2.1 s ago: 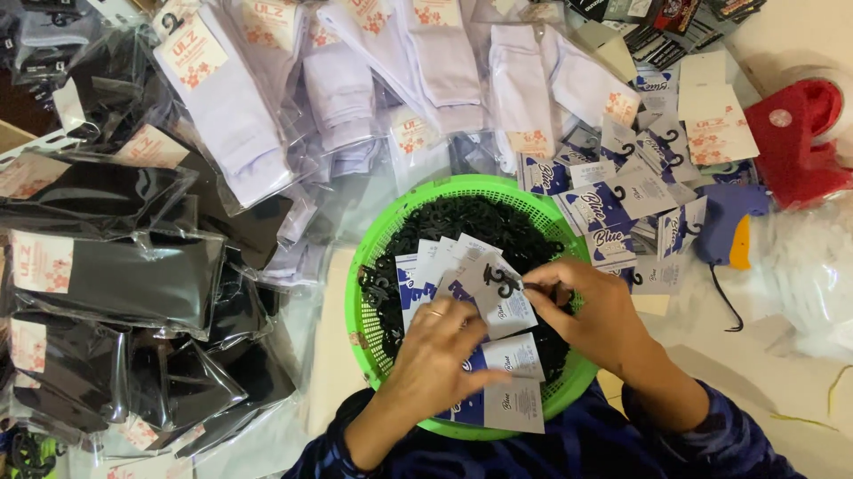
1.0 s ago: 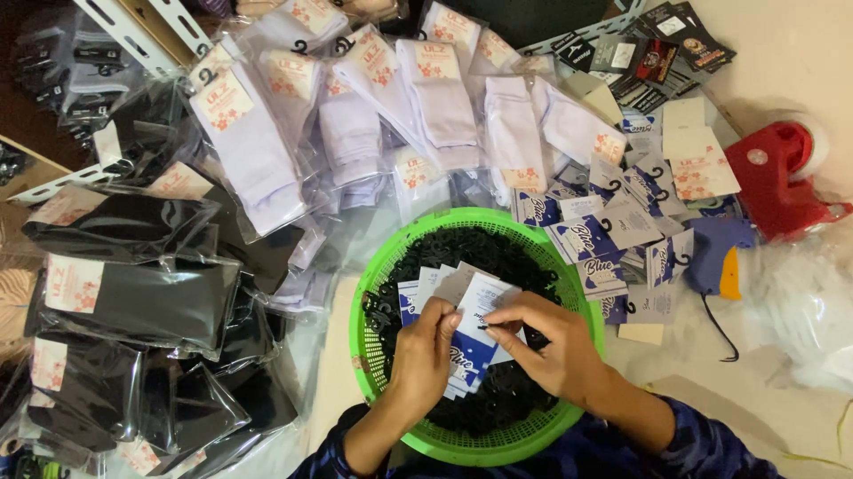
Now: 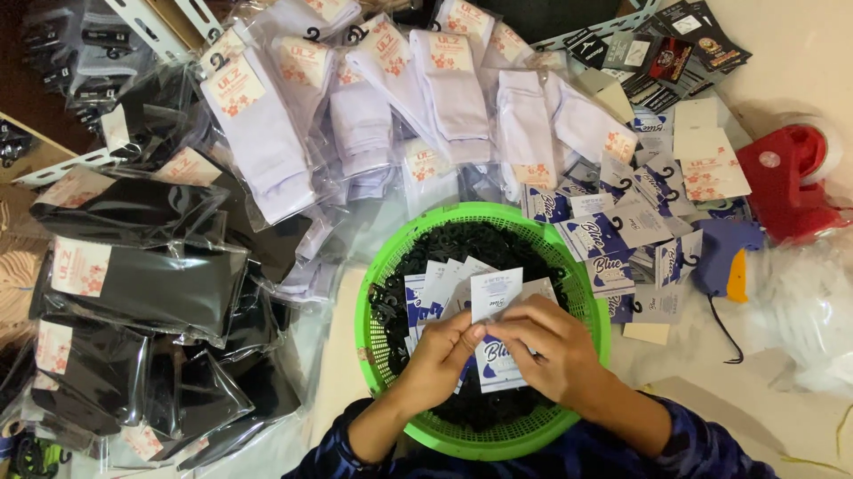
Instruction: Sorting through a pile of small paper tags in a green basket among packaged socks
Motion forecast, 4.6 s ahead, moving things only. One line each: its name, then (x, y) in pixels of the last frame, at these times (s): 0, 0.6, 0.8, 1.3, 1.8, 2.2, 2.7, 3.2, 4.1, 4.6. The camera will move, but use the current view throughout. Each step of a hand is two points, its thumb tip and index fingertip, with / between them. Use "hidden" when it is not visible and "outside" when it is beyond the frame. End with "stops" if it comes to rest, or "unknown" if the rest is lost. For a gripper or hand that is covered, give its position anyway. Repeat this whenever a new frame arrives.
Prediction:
blue and white paper tag: (500, 330) (626, 238) (720, 221) stops
blue and white paper tag: hidden (510, 310) (491, 304) (481, 310) (486, 311) (490, 315) (485, 317) (487, 321) (620, 181) (620, 181)
left hand: (484, 329)/(501, 319) (507, 349)/(495, 291) (496, 342)/(475, 277) (493, 338)/(460, 296) (479, 321)/(484, 302) (477, 317)/(483, 317) (474, 319)/(481, 327) (481, 332)/(491, 305) (492, 367)/(469, 311) (494, 344)/(466, 286)
right hand: (496, 331)/(489, 327) (581, 293)/(574, 290) (540, 347)/(544, 328) (534, 319)/(532, 317) (508, 325)/(488, 302) (501, 320)/(486, 307) (487, 335)/(475, 320) (495, 317)/(494, 316) (533, 331)/(540, 303) (548, 308)/(540, 294)

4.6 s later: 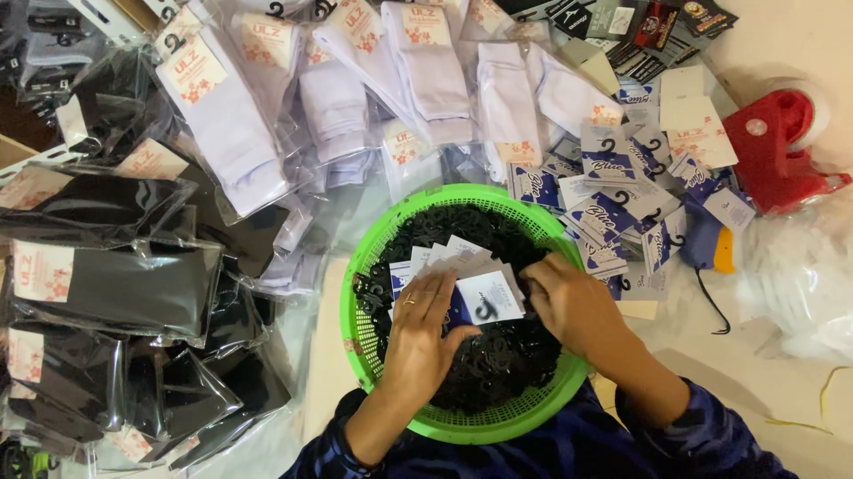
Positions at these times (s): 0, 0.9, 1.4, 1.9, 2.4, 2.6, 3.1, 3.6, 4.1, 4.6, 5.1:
blue and white paper tag: (477, 301) (467, 299) (487, 313) (572, 211) stops
blue and white paper tag: hidden hidden (453, 259) (449, 260) (411, 250) (416, 253) (435, 263) (479, 287) (455, 298) (468, 323) (472, 328)
left hand: (482, 330)/(451, 274) (451, 299)/(453, 309) (479, 323)/(490, 297) (449, 299)/(420, 256) (414, 276)/(414, 283) (419, 281)/(417, 271) (440, 295)/(458, 289) (413, 277)/(434, 249) (446, 300)/(463, 300) (456, 306)/(462, 343) (448, 304)/(456, 341)
right hand: (536, 291)/(528, 277) (512, 313)/(505, 314) (490, 320)/(486, 318) (508, 291)/(498, 279) (493, 303)/(492, 297) (490, 311)/(486, 302) (496, 317)/(493, 307) (498, 293)/(491, 285) (472, 300)/(460, 281) (462, 328)/(452, 329) (469, 328)/(467, 332)

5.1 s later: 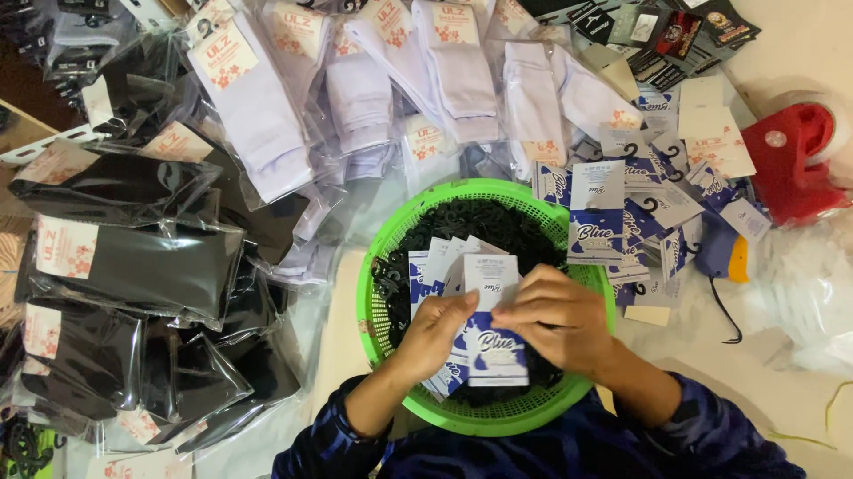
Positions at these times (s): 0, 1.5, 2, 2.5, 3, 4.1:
blue and white paper tag: (494, 321) (600, 210) stops
blue and white paper tag: (480, 253) (486, 292) (487, 292) (491, 293) (494, 294) (654, 177)
blue and white paper tag: hidden (466, 262) (466, 262) (466, 262) (466, 262) (487, 292)
left hand: (468, 297)/(475, 335) (474, 297)/(482, 306) (476, 298)/(489, 297) (481, 305)/(491, 295) (485, 314)/(494, 286) (472, 324)/(460, 279)
right hand: (493, 320)/(491, 323) (499, 289)/(482, 280) (501, 290)/(491, 291) (505, 287)/(498, 291) (500, 289)/(501, 297) (538, 297)/(535, 290)

